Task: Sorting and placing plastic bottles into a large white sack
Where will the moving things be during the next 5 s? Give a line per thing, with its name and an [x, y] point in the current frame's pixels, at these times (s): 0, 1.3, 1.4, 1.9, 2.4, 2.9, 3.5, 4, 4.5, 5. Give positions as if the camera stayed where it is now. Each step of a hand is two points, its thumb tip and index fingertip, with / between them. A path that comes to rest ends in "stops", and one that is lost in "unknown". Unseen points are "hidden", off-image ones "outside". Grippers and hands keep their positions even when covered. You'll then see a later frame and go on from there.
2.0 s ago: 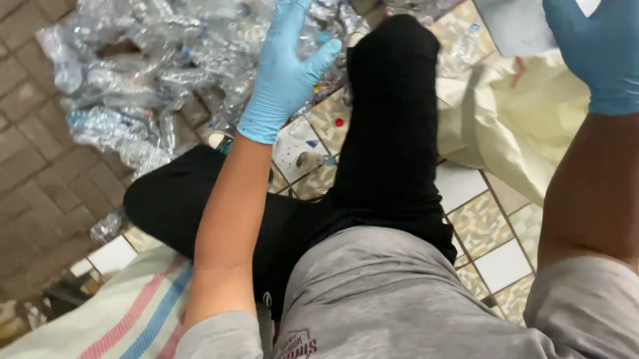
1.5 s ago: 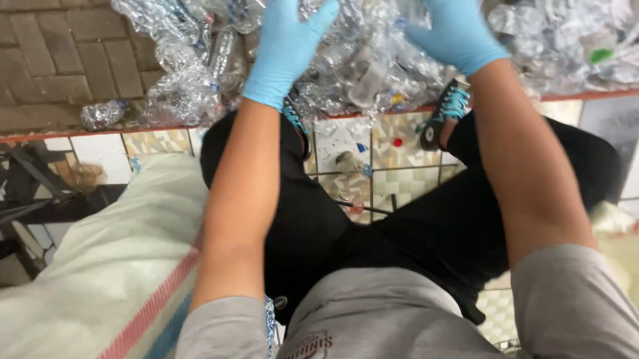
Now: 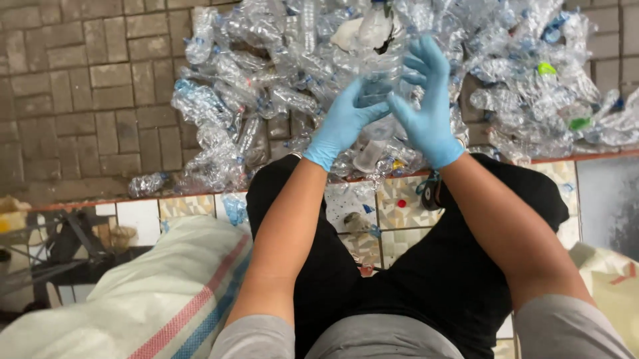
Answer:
clear plastic bottle with blue neck ring: [379, 55] [390, 101] [388, 104] [399, 85] [400, 81] [405, 67] [371, 51] [351, 54] [360, 100] [365, 103]
left hand: [390, 107]/[386, 82] [389, 131]/[391, 130] [392, 126]/[392, 123] [374, 97]/[389, 83] [393, 135]/[387, 85] [399, 128]/[394, 116] [375, 85]/[374, 81] [350, 76]/[352, 70] [361, 78]/[354, 54] [370, 86]/[365, 61]
right hand: [386, 99]/[421, 42] [391, 106]/[378, 68] [383, 102]/[381, 64] [387, 74]/[396, 37] [386, 69]/[406, 27] [419, 39]/[425, 24] [371, 86]/[365, 74] [367, 107]/[376, 105] [367, 94]/[367, 92] [374, 88]/[373, 80]

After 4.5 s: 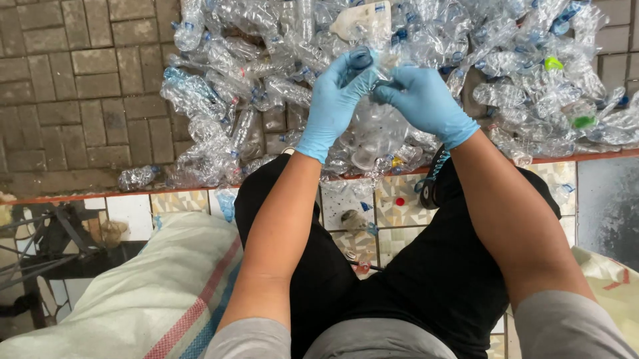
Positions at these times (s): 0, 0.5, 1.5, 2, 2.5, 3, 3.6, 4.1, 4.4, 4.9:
clear plastic bottle with blue neck ring: [371, 100] [377, 103] [404, 88] [389, 92] [419, 99] [405, 92] [401, 94] [406, 92] [427, 125] [408, 95]
left hand: [375, 77]/[367, 49] [383, 86]/[380, 58] [408, 134]/[397, 82] [405, 114]/[404, 86] [417, 127]/[425, 119] [424, 122]/[405, 72] [402, 115]/[390, 72] [404, 137]/[401, 118] [403, 164]/[438, 169] [421, 123]/[414, 106]
right hand: [379, 93]/[380, 91] [388, 86]/[386, 79] [398, 73]/[403, 52] [385, 69]/[393, 43] [441, 31]/[418, 61] [412, 33]/[396, 40] [408, 28]/[394, 54] [419, 26]/[390, 47] [497, 32]/[414, 68] [427, 23]/[406, 49]

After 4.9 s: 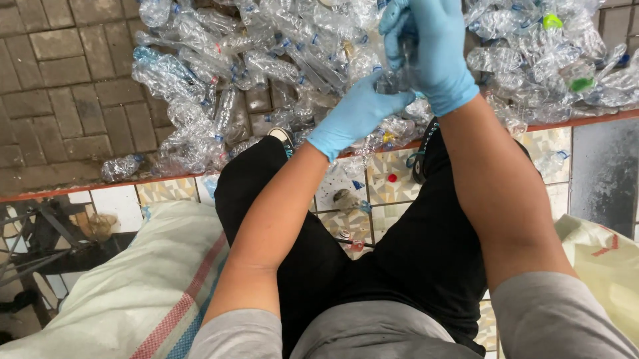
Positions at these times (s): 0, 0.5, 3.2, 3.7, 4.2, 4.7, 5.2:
clear plastic bottle with blue neck ring: [397, 70] [358, 61] [599, 239] [599, 239] hidden hidden hidden
left hand: [411, 100]/[405, 82] [369, 78]/[363, 74] [349, 90]/[337, 65] [389, 71]/[366, 19] unknown
right hand: outside/[392, 18] [343, 16]/[355, 35] unknown

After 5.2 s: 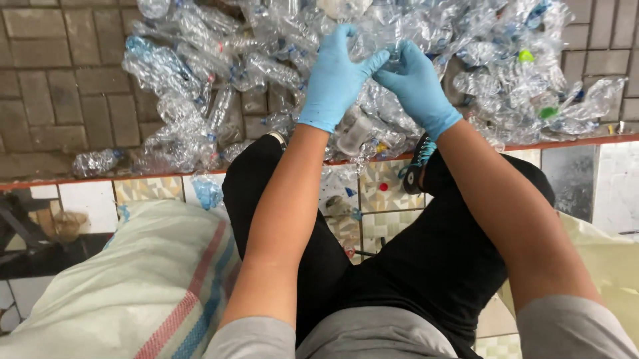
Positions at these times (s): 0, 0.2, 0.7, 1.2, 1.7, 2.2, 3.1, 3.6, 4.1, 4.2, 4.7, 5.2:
clear plastic bottle with blue neck ring: [384, 40] [392, 47] [424, 73] [444, 56] [429, 68] [447, 93] [499, 156] [472, 133] [397, 132] [391, 130] [391, 146] [389, 142]
left hand: [386, 57]/[351, 31] [397, 71]/[375, 37] [413, 111]/[406, 52] [419, 100]/[392, 98] [416, 124]/[394, 55] [420, 167]/[447, 135] [443, 172]/[512, 173] [421, 165]/[457, 166] [375, 139]/[397, 149] [369, 133]/[396, 151] [378, 158]/[392, 165] [384, 155]/[390, 160]
right hand: [377, 76]/[379, 55] [395, 83]/[393, 66] [425, 62]/[421, 49] outside [437, 34]/[433, 23] outside/[460, 1] [573, 85]/[491, 90] [558, 75]/[484, 103] [425, 67]/[395, 92] [413, 68]/[396, 91] [421, 81]/[386, 101] [420, 81]/[386, 102]

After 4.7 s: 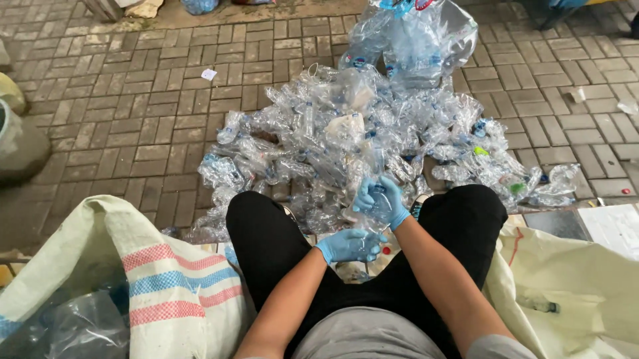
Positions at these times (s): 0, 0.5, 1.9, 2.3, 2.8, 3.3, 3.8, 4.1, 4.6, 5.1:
clear plastic bottle with blue neck ring: [373, 219] [373, 219] [363, 167] [364, 166] [376, 186] [373, 166] [361, 147] [391, 162] [558, 267] [528, 289]
left hand: [365, 230]/[377, 237] [372, 232]/[377, 237] [371, 183]/[366, 183] [383, 201]/[385, 188] [369, 222]/[381, 228] [383, 195]/[373, 198] [370, 161]/[366, 165] [409, 188]/[400, 188] [482, 245]/[503, 220] [479, 241]/[492, 230]
right hand: [385, 172]/[365, 187] [386, 174]/[366, 190] [354, 137]/[366, 145] [372, 128]/[353, 136] [409, 134]/[362, 140] [369, 120]/[364, 137] [362, 111]/[367, 121] [412, 132]/[407, 141] outside outside

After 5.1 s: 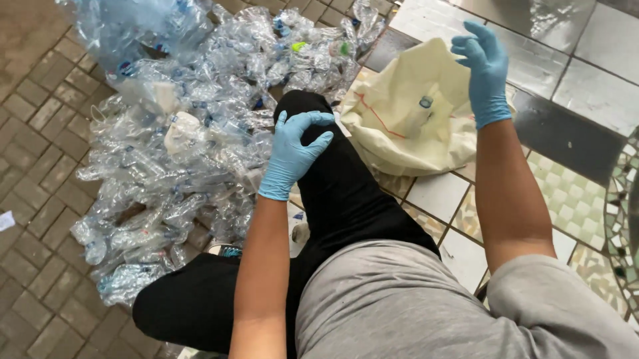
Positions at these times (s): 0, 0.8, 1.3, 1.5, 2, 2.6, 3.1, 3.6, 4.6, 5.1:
clear plastic bottle with blue neck ring: hidden hidden hidden hidden hidden [163, 135] [163, 163] [202, 158] [191, 158] [200, 160]
left hand: [330, 138]/[330, 121] [184, 172]/[178, 160] [124, 169]/[114, 160] [120, 164]/[102, 154] [132, 158]/[121, 151] [183, 146]/[193, 152] [180, 168]/[185, 160] [215, 171]/[212, 157] [175, 192]/[212, 162] [205, 167]/[205, 152]
right hand: [467, 46]/[466, 24] [275, 56]/[263, 45] [212, 148]/[215, 150] [238, 188]/[240, 185] [290, 200]/[291, 199] [204, 173]/[196, 175] [161, 143]/[140, 122] [177, 143]/[172, 140] [187, 106]/[161, 133] [169, 118]/[177, 135]

